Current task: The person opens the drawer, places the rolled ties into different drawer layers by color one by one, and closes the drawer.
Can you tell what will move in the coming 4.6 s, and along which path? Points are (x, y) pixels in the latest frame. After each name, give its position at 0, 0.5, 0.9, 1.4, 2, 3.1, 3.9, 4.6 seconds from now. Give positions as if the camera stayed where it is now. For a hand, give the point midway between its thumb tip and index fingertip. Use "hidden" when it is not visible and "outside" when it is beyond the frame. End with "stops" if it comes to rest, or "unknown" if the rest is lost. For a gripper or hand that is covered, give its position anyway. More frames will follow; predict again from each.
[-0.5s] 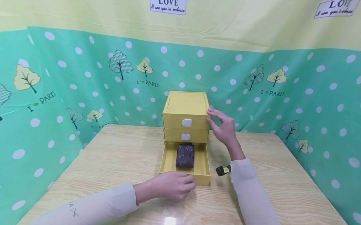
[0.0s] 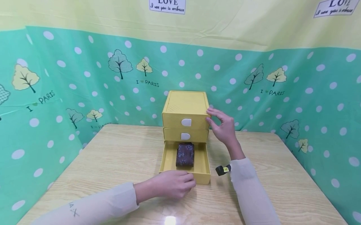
yellow cardboard drawer: (187, 169) (187, 168) (188, 167) (188, 165) (191, 163) (194, 160) stops
left hand: (184, 186) (185, 184) (184, 181) (184, 180) (185, 175) (185, 170) (185, 167) (186, 164)

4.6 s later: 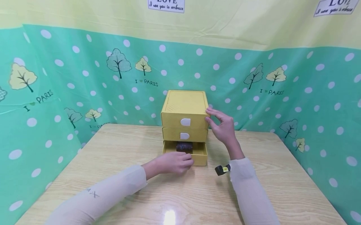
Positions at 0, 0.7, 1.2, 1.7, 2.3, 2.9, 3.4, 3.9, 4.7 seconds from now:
yellow cardboard drawer: (194, 157) (194, 156) (195, 154) (194, 153) (194, 152) (195, 150) (195, 150) stops
left hand: (185, 163) (185, 161) (184, 159) (184, 158) (184, 157) (183, 155) (183, 154) stops

